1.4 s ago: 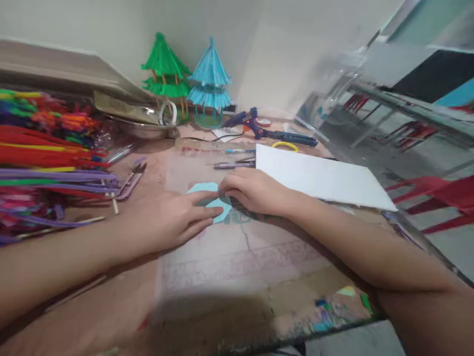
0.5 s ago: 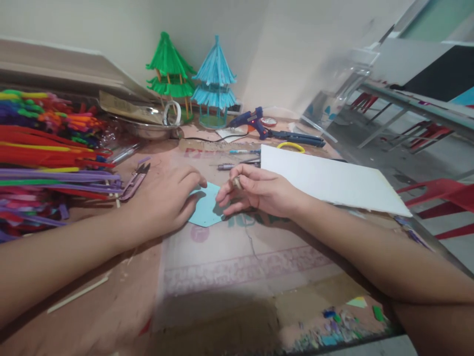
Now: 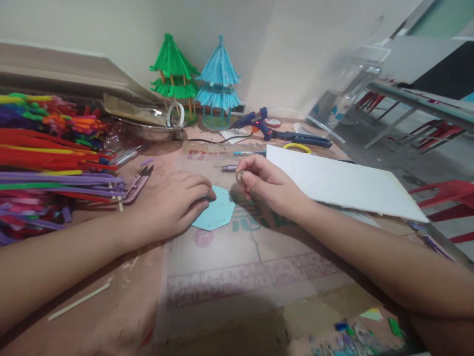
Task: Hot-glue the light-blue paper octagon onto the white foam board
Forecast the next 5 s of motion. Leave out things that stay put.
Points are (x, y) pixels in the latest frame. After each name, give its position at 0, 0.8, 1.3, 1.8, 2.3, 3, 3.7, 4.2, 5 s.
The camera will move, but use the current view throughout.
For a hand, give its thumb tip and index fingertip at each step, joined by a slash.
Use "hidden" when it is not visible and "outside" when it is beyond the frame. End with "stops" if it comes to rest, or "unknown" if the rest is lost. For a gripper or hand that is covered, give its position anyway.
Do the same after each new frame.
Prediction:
light-blue paper octagon: (213, 208) (214, 185) (221, 213) (219, 212) (219, 211) (223, 213) (216, 210) (217, 209) (213, 200)
small metal pin tool: (241, 180) (242, 174) (222, 196) hidden hidden (225, 196) hidden hidden (221, 196)
left hand: (208, 200)/(212, 202) (214, 210)/(210, 180) (214, 208)/(221, 195) (213, 214)/(220, 201) (214, 215)/(221, 201) (211, 215)/(223, 197) (216, 218)/(219, 197) (214, 219)/(219, 196) (211, 207)/(220, 192)
right hand: (235, 178)/(239, 176) (242, 171)/(239, 166) (226, 201)/(220, 201) (225, 209)/(220, 212) (225, 209)/(222, 211) (232, 198)/(227, 199) (229, 200)/(220, 208) (230, 204)/(224, 212) (231, 199)/(222, 198)

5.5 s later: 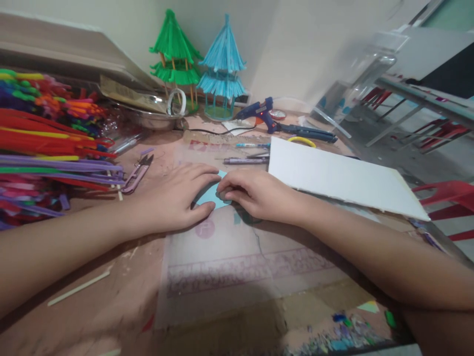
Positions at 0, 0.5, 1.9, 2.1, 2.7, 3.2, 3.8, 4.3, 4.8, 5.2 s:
light-blue paper octagon: (212, 194) (210, 193) (211, 195) (212, 195) (215, 193) (215, 183) stops
left hand: (213, 203)/(220, 183) (212, 204)/(220, 182) (212, 207)/(222, 189) (212, 206)/(222, 190) (213, 205)/(223, 183) (217, 210)/(221, 213) stops
right hand: (224, 194)/(217, 197) (222, 190)/(215, 192) (225, 198)/(221, 201) (227, 199)/(223, 203) (232, 181)/(229, 181) (227, 199)/(222, 202) (232, 192)/(226, 196) (234, 182)/(229, 182) (231, 194)/(225, 199) (232, 194)/(226, 197)

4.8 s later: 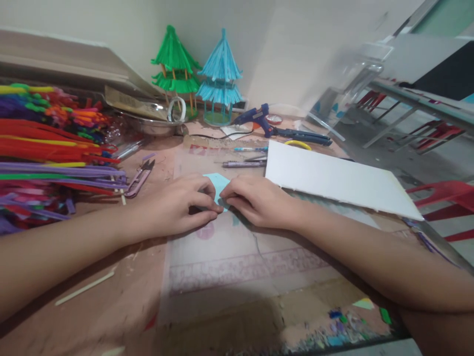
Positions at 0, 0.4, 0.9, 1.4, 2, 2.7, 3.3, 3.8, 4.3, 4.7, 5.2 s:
left hand: (215, 213)/(220, 216) (215, 212)/(220, 215) (213, 211)/(215, 210) (215, 212)/(224, 212) (214, 212)/(223, 214) (214, 212)/(223, 213) (213, 211)/(221, 214) (213, 213)/(214, 218) (212, 214)/(207, 217) (215, 219)/(225, 215) (214, 217)/(224, 218)
right hand: (230, 197)/(224, 202) (231, 197)/(225, 200) (234, 186)/(227, 186) (228, 200)/(223, 203) (230, 198)/(225, 203) (230, 197)/(225, 201) (235, 184)/(228, 186) (232, 197)/(225, 201) (235, 185)/(228, 185) (233, 189)/(226, 191) (229, 202)/(222, 206)

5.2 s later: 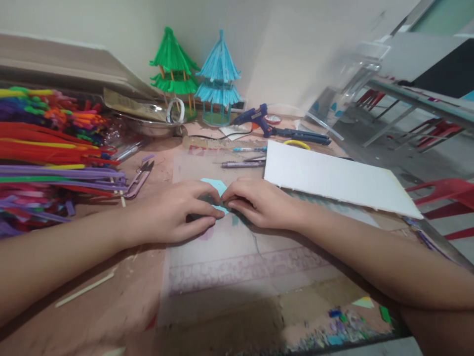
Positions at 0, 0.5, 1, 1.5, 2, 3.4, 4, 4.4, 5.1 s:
left hand: (214, 218)/(224, 219) (213, 217)/(223, 220) (214, 218)/(223, 221) (213, 218)/(221, 220) (216, 215)/(218, 206) (213, 209)/(217, 214) (216, 216)/(223, 214) (216, 215)/(223, 215) (217, 216)/(230, 214)
right hand: (228, 203)/(222, 207) (230, 200)/(225, 204) (229, 201)/(223, 205) (231, 196)/(225, 200) (236, 180)/(230, 177) (231, 200)/(226, 204) (231, 197)/(224, 199) (227, 203)/(222, 205) (230, 201)/(225, 204)

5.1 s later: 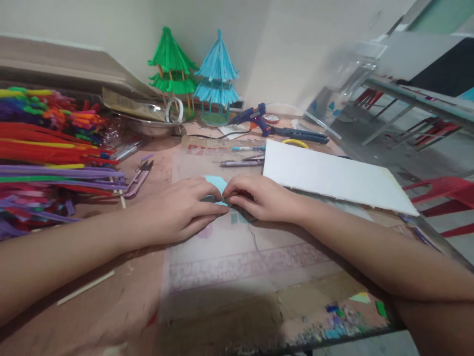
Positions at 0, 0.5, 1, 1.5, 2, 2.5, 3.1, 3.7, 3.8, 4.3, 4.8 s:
left hand: (216, 214)/(229, 213) (216, 214)/(228, 214) (215, 215)/(228, 214) (216, 215)/(226, 214) (216, 215)/(226, 214) (215, 214)/(226, 214) (212, 216)/(222, 221) (215, 219)/(226, 213) stops
right hand: (229, 200)/(224, 202) (231, 195)/(225, 199) (230, 195)/(224, 200) (231, 191)/(225, 196) (230, 193)/(224, 197) (230, 192)/(224, 194) (234, 179)/(229, 179) (234, 198)/(229, 202) stops

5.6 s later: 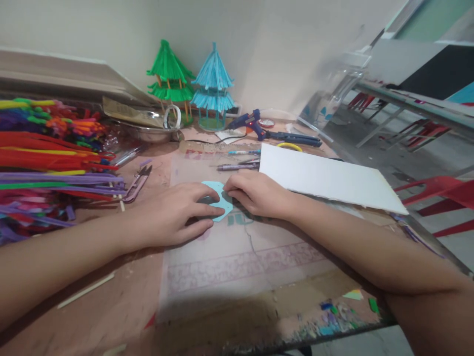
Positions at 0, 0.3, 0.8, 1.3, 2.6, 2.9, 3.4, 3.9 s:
left hand: (213, 221)/(222, 216) (212, 218)/(221, 216) (211, 216)/(205, 221) (212, 219)/(219, 215) (212, 219)/(220, 217) (211, 218)/(219, 216) (210, 226)/(218, 227) (213, 233)/(225, 222)
right hand: (232, 192)/(227, 196) (230, 196)/(226, 199) (232, 184)/(227, 184) (224, 201)/(218, 205) (222, 199)/(216, 203) (223, 199)/(218, 203) (231, 177)/(227, 174) (231, 199)/(226, 201)

